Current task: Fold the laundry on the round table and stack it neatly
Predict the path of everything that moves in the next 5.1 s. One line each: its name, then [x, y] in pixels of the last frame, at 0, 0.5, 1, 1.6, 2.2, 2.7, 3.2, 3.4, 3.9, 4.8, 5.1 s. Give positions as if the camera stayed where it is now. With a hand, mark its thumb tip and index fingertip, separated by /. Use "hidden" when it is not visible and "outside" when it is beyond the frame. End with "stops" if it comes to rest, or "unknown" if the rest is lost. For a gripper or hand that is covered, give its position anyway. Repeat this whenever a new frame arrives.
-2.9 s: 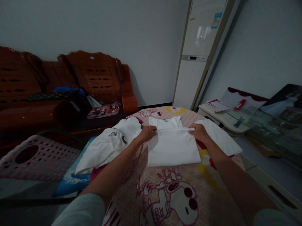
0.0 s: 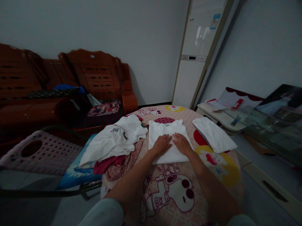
plain white T-shirt: [170, 141] [168, 143] [169, 144] [169, 143] [170, 144] [171, 145] [171, 142] [172, 142] [171, 148] stops
left hand: [171, 145]/[173, 138] [157, 130]/[159, 127] [159, 129]/[159, 126] [165, 133]/[166, 127] [158, 128]/[158, 120] unknown
right hand: [174, 140]/[172, 136] [179, 132]/[177, 129] [177, 129]/[175, 128] [171, 129]/[169, 125] [178, 127]/[175, 121] [179, 128]/[176, 124] [183, 124]/[180, 122] [187, 127]/[184, 125] [191, 149]/[187, 148] [193, 155]/[192, 158] [193, 144]/[191, 143]

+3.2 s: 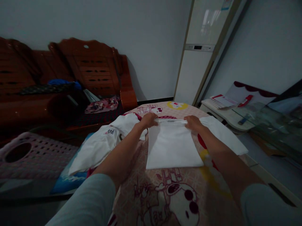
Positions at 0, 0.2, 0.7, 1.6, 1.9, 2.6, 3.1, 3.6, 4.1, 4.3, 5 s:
plain white T-shirt: [172, 144] [173, 146] [173, 152] stops
left hand: [156, 125]/[156, 120] [156, 129]/[156, 124] [157, 158]/[159, 155] [145, 155]/[147, 150] [148, 146]/[148, 141] [150, 142]/[147, 136] [153, 143]/[157, 137] [165, 152]/[166, 142] [167, 154]/[167, 142] stops
right hand: [186, 124]/[183, 121] [191, 129]/[187, 125] [195, 154]/[191, 151] [197, 161]/[196, 164] [198, 148]/[195, 146] [192, 140]/[192, 137] [189, 141]/[186, 137] [181, 146]/[178, 139] [178, 149]/[177, 139] stops

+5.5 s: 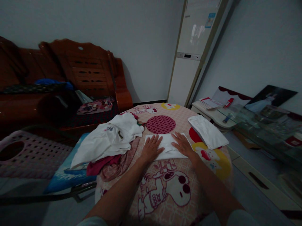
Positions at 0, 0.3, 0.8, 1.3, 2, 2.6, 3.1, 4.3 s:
plain white T-shirt: [167, 146] [166, 147] [168, 147] [169, 146] [196, 136] [209, 131] stops
left hand: [163, 149]/[162, 138] [150, 139]/[150, 134] [146, 139]/[145, 139] [150, 144]/[146, 145] [176, 125]/[180, 121] [192, 126]/[194, 121] [177, 154]/[179, 146] [114, 144]/[115, 142]
right hand: [173, 144]/[172, 135] [172, 135]/[169, 133] [184, 137]/[186, 134] [185, 143]/[187, 144] [215, 142]/[217, 147] [219, 141]/[219, 142] [182, 145]/[181, 146] [172, 158]/[172, 152]

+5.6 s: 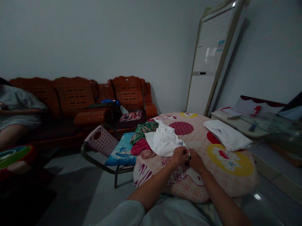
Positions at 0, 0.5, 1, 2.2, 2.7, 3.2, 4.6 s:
white T-shirt with printed logo: [165, 141] [180, 140] [181, 139] [189, 141] [188, 118] [182, 143] [185, 139]
left hand: [187, 155]/[189, 154] [181, 158]/[184, 144] [174, 141]/[176, 145] [174, 142]/[175, 141] [161, 106]/[161, 110] [155, 131]/[154, 136] [160, 121]/[158, 120]

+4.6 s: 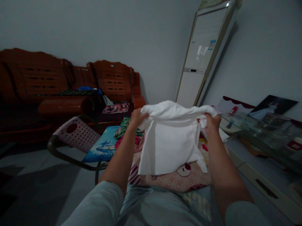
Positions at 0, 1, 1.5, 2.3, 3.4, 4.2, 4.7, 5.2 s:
white T-shirt with printed logo: [173, 134] [170, 133] [170, 134] [175, 140] [174, 142] [174, 144] stops
left hand: [148, 115]/[147, 113] [158, 137]/[155, 130] [152, 137]/[150, 137] [154, 147]/[155, 140] [154, 118]/[152, 117] [158, 109]/[160, 107] [153, 118]/[151, 116] [153, 115]/[152, 114]
right hand: [206, 112]/[208, 109] [186, 137]/[187, 136] [192, 143]/[192, 142] [198, 147]/[199, 144] [191, 118]/[188, 115] [192, 122]/[192, 119] [178, 131]/[177, 130] [172, 136]/[170, 132]

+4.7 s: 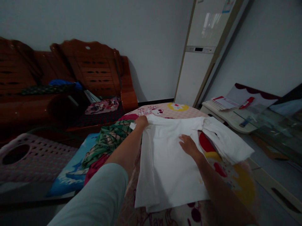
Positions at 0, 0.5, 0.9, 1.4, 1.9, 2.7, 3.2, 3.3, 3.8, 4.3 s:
white T-shirt with printed logo: [173, 160] [173, 161] [175, 159] [177, 157] [177, 156] [180, 155] stops
left hand: [146, 122]/[144, 119] [145, 119]/[145, 117] [148, 121]/[147, 115] [147, 131]/[144, 128] [140, 122]/[140, 122] [156, 131]/[158, 126] [151, 130]/[153, 133] [150, 130]/[152, 134] [147, 120]/[148, 121] [156, 119]/[155, 117]
right hand: [180, 141]/[179, 138] [171, 149]/[169, 144] [172, 149]/[169, 143] [153, 170]/[154, 168] [151, 177]/[149, 166] [171, 181]/[166, 164] [170, 182]/[165, 169] stops

